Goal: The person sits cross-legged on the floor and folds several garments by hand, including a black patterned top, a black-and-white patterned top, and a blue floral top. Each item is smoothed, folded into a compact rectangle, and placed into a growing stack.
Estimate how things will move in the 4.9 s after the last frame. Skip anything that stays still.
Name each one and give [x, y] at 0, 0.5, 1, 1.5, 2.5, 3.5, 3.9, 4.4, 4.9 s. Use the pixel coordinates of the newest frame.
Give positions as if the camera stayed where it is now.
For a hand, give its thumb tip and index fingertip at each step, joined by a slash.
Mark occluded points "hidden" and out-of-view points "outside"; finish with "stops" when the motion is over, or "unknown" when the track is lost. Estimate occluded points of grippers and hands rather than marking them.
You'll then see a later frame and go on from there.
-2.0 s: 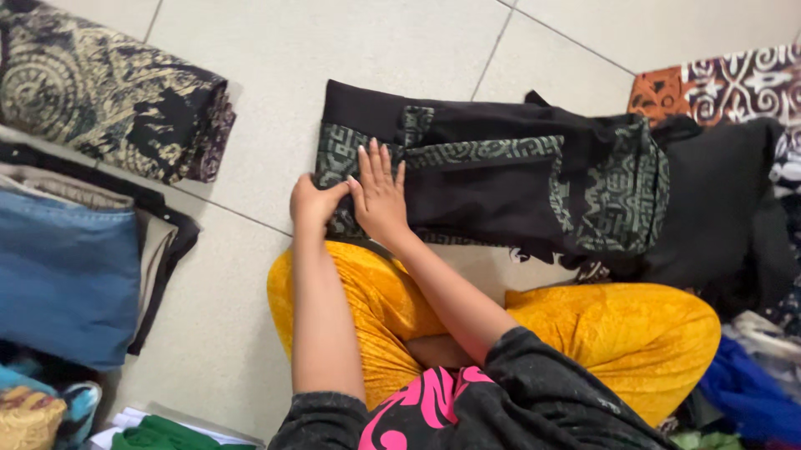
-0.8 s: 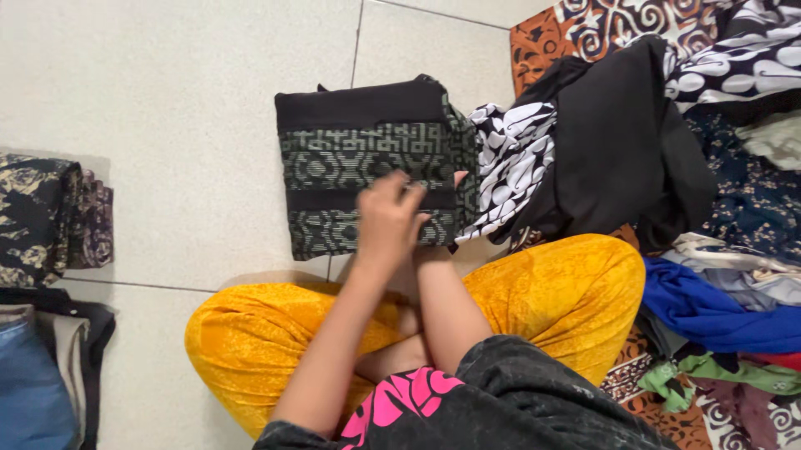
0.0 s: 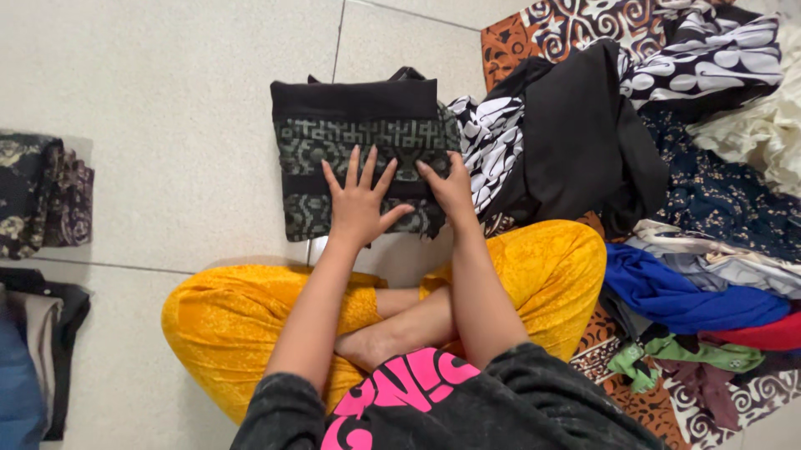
black shirt with green patterned collar: [363, 156] [350, 159] [336, 169] [283, 154] [300, 234] [283, 219] [264, 216] stops
left hand: [412, 211]/[396, 162] [421, 220]/[404, 182] [394, 219]/[391, 181] [332, 212]/[326, 168] [233, 191]/[266, 191] [238, 207]/[235, 194] [276, 208]/[241, 184] [332, 214]/[301, 179] [326, 215]/[295, 179]
right hand: [418, 165]/[437, 154] [440, 170]/[463, 179] [417, 181]/[430, 188] [393, 171]/[393, 174] [382, 202]/[384, 200] [379, 142]/[374, 147] [385, 150]/[415, 126] [369, 204]/[386, 183] [339, 290]/[349, 254]

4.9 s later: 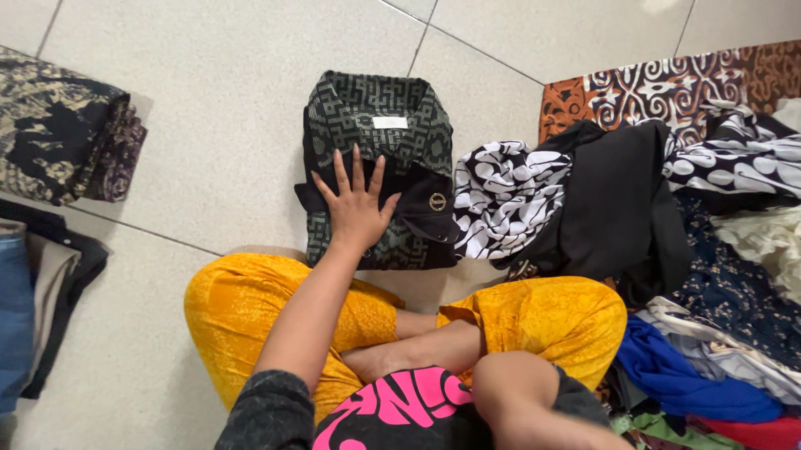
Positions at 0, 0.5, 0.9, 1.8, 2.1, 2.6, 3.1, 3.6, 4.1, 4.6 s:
black shirt with green patterned collar: [380, 170] [373, 161] [381, 166] [333, 241] [99, 375] outside outside outside outside hidden
left hand: [398, 196]/[383, 154] [329, 186]/[288, 179] [364, 205]/[337, 171] [290, 237]/[276, 198] [68, 370]/[28, 319] outside outside outside [29, 412]/outside [463, 259]/[469, 237]
right hand: [432, 255]/[447, 226] [429, 198]/[446, 197] [430, 199]/[453, 180] [386, 221]/[395, 211] [224, 282]/[224, 252] outside outside outside [77, 401]/[23, 368] [485, 232]/[499, 213]

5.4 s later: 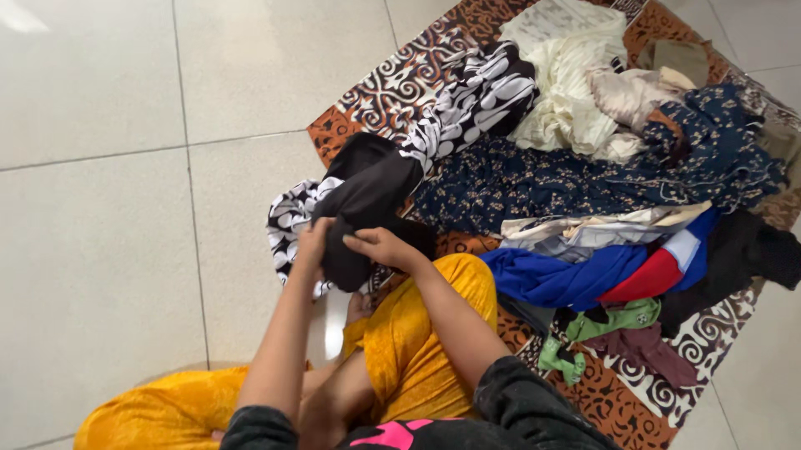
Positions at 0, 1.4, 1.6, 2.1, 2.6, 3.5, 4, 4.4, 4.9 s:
black-and-white patterned top: [373, 188] [323, 202] [329, 186] [293, 250] [284, 244] [272, 226] [315, 237] [320, 252] [210, 131]
left hand: [328, 220]/[333, 221] [380, 183]/[375, 174] [354, 176]/[355, 182] [288, 322]/[284, 327] [288, 281]/[301, 254] [151, 292]/[128, 272] [202, 332]/[208, 302] [265, 316]/[240, 305] [95, 254]/[16, 213]
right hand: [352, 241]/[353, 251] [402, 185]/[423, 174] [403, 162]/[425, 162] [351, 204]/[344, 194] [333, 284]/[320, 275] [304, 210]/[317, 185] [366, 249]/[349, 210] [300, 294]/[310, 274] [299, 141]/[299, 106]

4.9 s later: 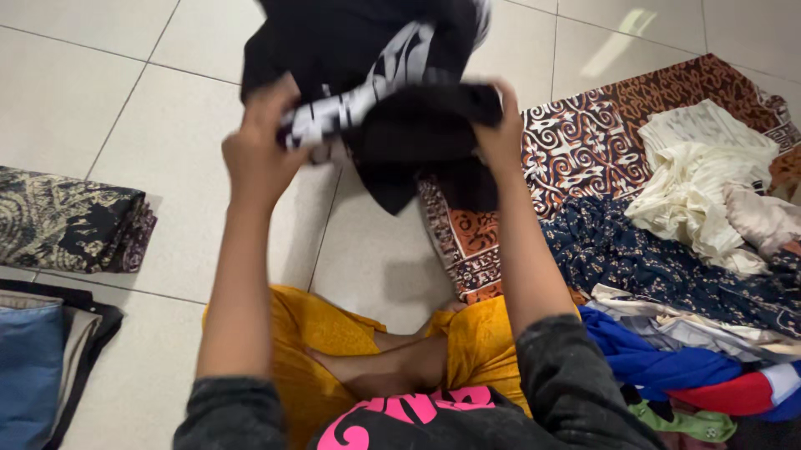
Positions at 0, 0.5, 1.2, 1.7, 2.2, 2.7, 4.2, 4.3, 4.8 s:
black-and-white patterned top: [376, 87] [400, 210] [417, 178] [400, 195] [399, 156] [398, 217] [454, 174] [434, 185] [398, 216]
left hand: [321, 150]/[294, 98] [364, 240]/[350, 250] [334, 188]/[343, 195] [382, 216]/[364, 205] [257, 167]/[271, 158] [329, 248]/[310, 244] [351, 211]/[359, 206] [319, 245]/[325, 243] [368, 225]/[349, 203]
right hand: [470, 121]/[485, 93] [457, 269]/[457, 272] [528, 184]/[524, 179] [452, 205]/[465, 190] [574, 142]/[561, 141] [496, 230]/[522, 212] [549, 212]/[539, 202] [535, 263]/[537, 261] [443, 237]/[463, 214]

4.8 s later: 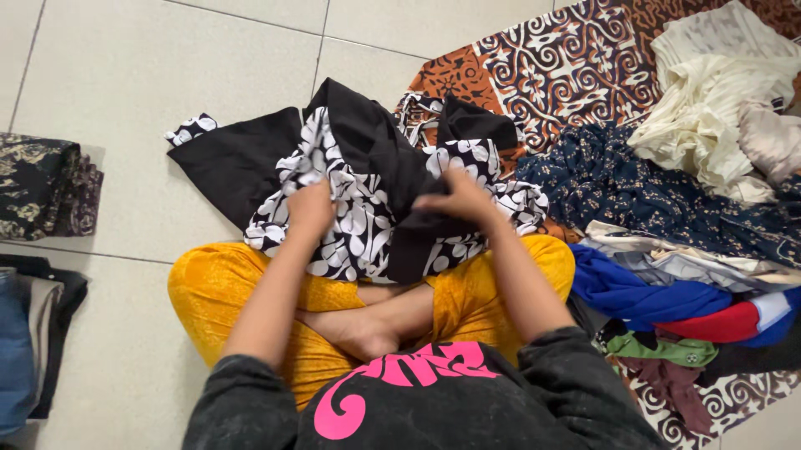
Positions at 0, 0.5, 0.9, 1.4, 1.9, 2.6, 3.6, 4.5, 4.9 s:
black-and-white patterned top: [376, 188] [374, 238] [375, 232] [362, 186] [370, 205] [381, 174] [441, 20] [398, 148] [408, 126]
left hand: [344, 200]/[320, 178] [245, 245]/[264, 251] [303, 185]/[297, 183] [249, 138]/[246, 146] [276, 183]/[270, 182] [263, 185]/[252, 155] outside [209, 153]/[228, 153] [246, 137]/[252, 131]
right hand: [425, 207]/[444, 180] [487, 216]/[480, 237] [471, 146]/[482, 149] [519, 126]/[515, 131] [488, 169]/[496, 174] [521, 167]/[528, 134] outside [587, 170]/[566, 165] [604, 147]/[595, 152]

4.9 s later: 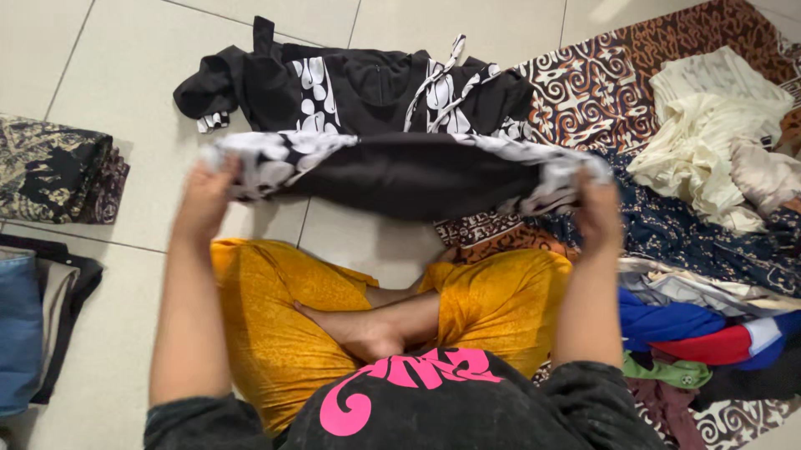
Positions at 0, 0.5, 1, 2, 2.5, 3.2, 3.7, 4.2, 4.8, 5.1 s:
black-and-white patterned top: [394, 148] [373, 194] [445, 8] [396, 134] [398, 130] [434, 153] [422, 144] [425, 235] [462, 49] [408, 124]
left hand: [234, 160]/[240, 154] [226, 198]/[215, 215] outside [219, 198]/[201, 200] [270, 99]/[261, 102] [263, 157]/[258, 136] [235, 192]/[234, 175] [252, 234]/[243, 222] [160, 51]/[143, 24] [245, 206]/[256, 193]
right hand: [586, 166]/[577, 170] [544, 186]/[538, 188] [779, 56]/[770, 18] [560, 242]/[564, 211] [574, 168]/[581, 161] [595, 268]/[612, 242] [613, 233]/[612, 226] [596, 283]/[585, 263] [750, 176]/[760, 163] [530, 231]/[530, 220]

